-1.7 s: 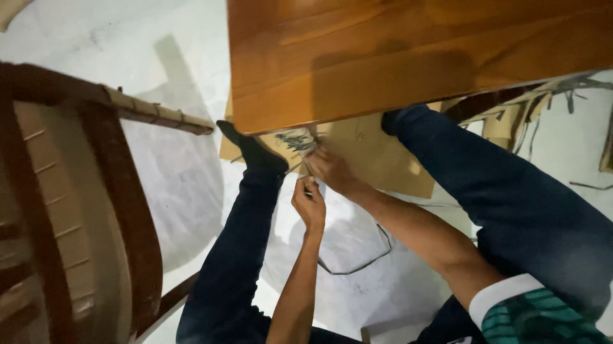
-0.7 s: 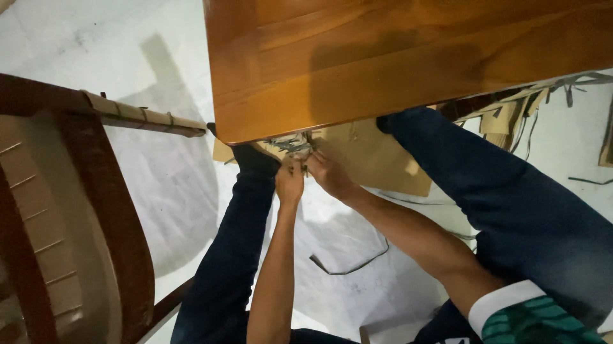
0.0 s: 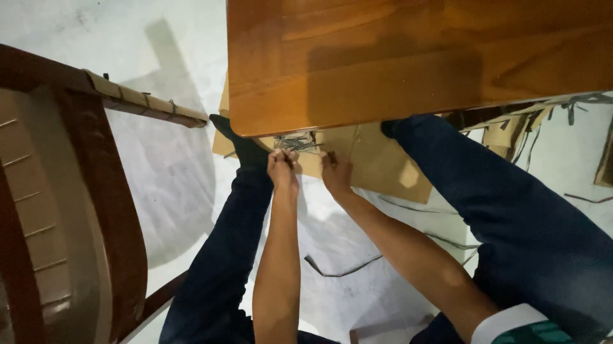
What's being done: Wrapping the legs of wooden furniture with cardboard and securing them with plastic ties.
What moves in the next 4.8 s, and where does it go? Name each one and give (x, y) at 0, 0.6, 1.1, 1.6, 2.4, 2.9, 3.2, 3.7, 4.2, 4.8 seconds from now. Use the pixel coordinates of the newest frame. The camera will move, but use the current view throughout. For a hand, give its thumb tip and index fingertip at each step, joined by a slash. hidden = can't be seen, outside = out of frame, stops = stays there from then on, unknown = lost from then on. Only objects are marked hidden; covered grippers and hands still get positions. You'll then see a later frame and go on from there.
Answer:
left hand: (279, 149)/(280, 150) (283, 152)/(283, 152) (285, 154)/(285, 154) (288, 149)/(289, 154) (301, 156)/(303, 158) (302, 157)/(297, 157) (301, 157)/(297, 156) (303, 156)/(300, 155) (294, 151)/(291, 154) (296, 193)/(287, 197)
right hand: (325, 156)/(324, 162) (305, 156)/(315, 143) (312, 154)/(313, 164) (305, 159)/(310, 161) (306, 161)/(307, 163) (309, 157)/(313, 160) (311, 155)/(308, 156) (307, 152)/(307, 154) (315, 152)/(316, 152) (334, 152)/(334, 155)

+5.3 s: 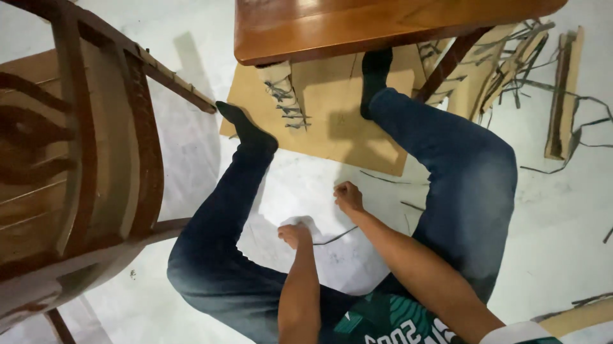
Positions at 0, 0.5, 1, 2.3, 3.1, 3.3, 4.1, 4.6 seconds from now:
dark plastic tie: (335, 238) (342, 261) (325, 255) hidden (297, 142) (301, 145) (299, 142) (303, 149)
left hand: (301, 227)/(288, 230) (308, 229)/(301, 232) (313, 206)/(309, 203) (292, 169)/(292, 171) (305, 193)/(309, 188) (311, 194)/(314, 192) (305, 179)/(301, 174) (311, 180)/(309, 182)
right hand: (335, 191)/(335, 191) (332, 207)/(331, 206) (324, 224)/(326, 226) (331, 162)/(332, 166) (311, 168)/(311, 169) (311, 171)/(308, 172) (309, 179)/(311, 181) (311, 177)/(312, 176)

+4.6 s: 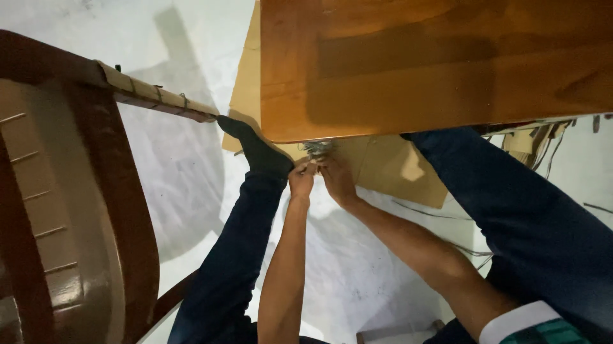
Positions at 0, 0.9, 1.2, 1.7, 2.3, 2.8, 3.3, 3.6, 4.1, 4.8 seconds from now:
left hand: (316, 163)/(314, 165) (291, 155)/(289, 148) (294, 158)/(294, 150) (296, 156)/(298, 150) (305, 160)/(303, 158) (305, 161)/(302, 155) (305, 160)/(305, 159) (306, 159)/(306, 159) (303, 158)/(308, 163) (310, 159)/(305, 163)
right hand: (319, 166)/(319, 166) (333, 163)/(332, 166) (319, 167)/(322, 164) (319, 165)/(319, 170) (320, 163)/(318, 174) (312, 166)/(317, 170) (311, 167)/(313, 167) (314, 163)/(318, 164) stops

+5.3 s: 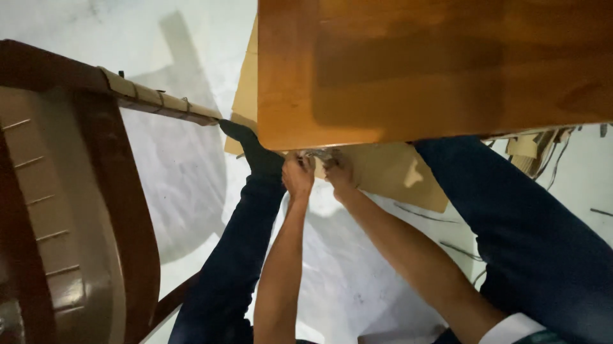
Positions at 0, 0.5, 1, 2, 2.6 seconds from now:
small glossy wooden table: (433, 67) (433, 67) (433, 67) outside outside
left hand: (304, 157)/(301, 159) (264, 202)/(258, 194) (186, 271)/(180, 256) (248, 49)/(206, 15) outside
right hand: (330, 160)/(329, 161) (327, 143)/(326, 137) (403, 198)/(396, 186) outside outside

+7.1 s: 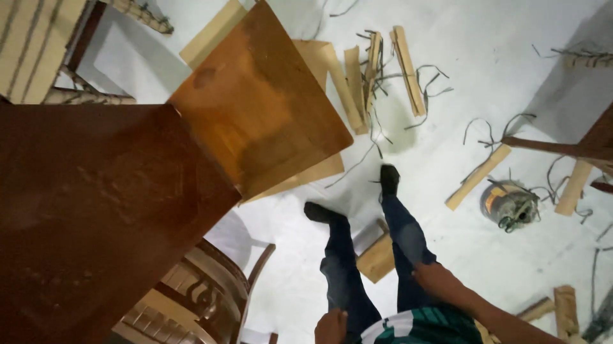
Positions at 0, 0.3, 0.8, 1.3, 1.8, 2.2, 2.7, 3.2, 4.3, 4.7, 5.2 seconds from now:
folded cardboard strip: (372, 69) (372, 69) (372, 69) (372, 69) (372, 69) (392, 76) (375, 150) (381, 189) (289, 154) (291, 149) (297, 145)
right hand: (419, 278)/(422, 278) (427, 308)/(432, 307) (405, 278)/(407, 273) (372, 230)/(367, 225) (403, 128)/(403, 120) (382, 112)/(378, 105) (367, 145)/(365, 142) (357, 177)/(350, 174) (328, 147)/(323, 135) (326, 137)/(323, 126) (329, 135)/(321, 127)

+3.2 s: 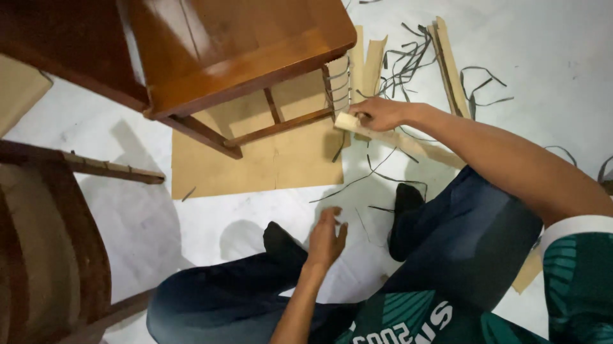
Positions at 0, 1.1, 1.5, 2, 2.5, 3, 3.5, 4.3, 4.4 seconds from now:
folded cardboard strip: (399, 140) (284, 121) (288, 117) (295, 114) (287, 111) stops
bunch of dark plastic ties: (407, 63) (407, 63) (407, 63) (407, 63) (407, 63) (407, 63) (407, 53) (368, 142) (358, 154)
long dark plastic tie: (347, 185) (347, 185) (347, 185) (347, 185) (347, 185) (347, 185) (347, 185) (332, 191) (316, 191)
left hand: (343, 225)/(339, 208) (240, 131)/(240, 133) (254, 131)/(244, 128) (288, 136)/(271, 121) (327, 196)/(316, 173) (340, 224)/(326, 205) (337, 227)/(327, 206) (318, 202)/(313, 196) (308, 193)/(308, 192)
right hand: (363, 122)/(355, 125) (331, 118)/(325, 103) (330, 115)/(326, 101) (333, 111)/(324, 100) (383, 146)/(387, 130) (396, 94)/(407, 70) (384, 86)/(386, 78) (340, 166)/(339, 167) (324, 184)/(324, 186)

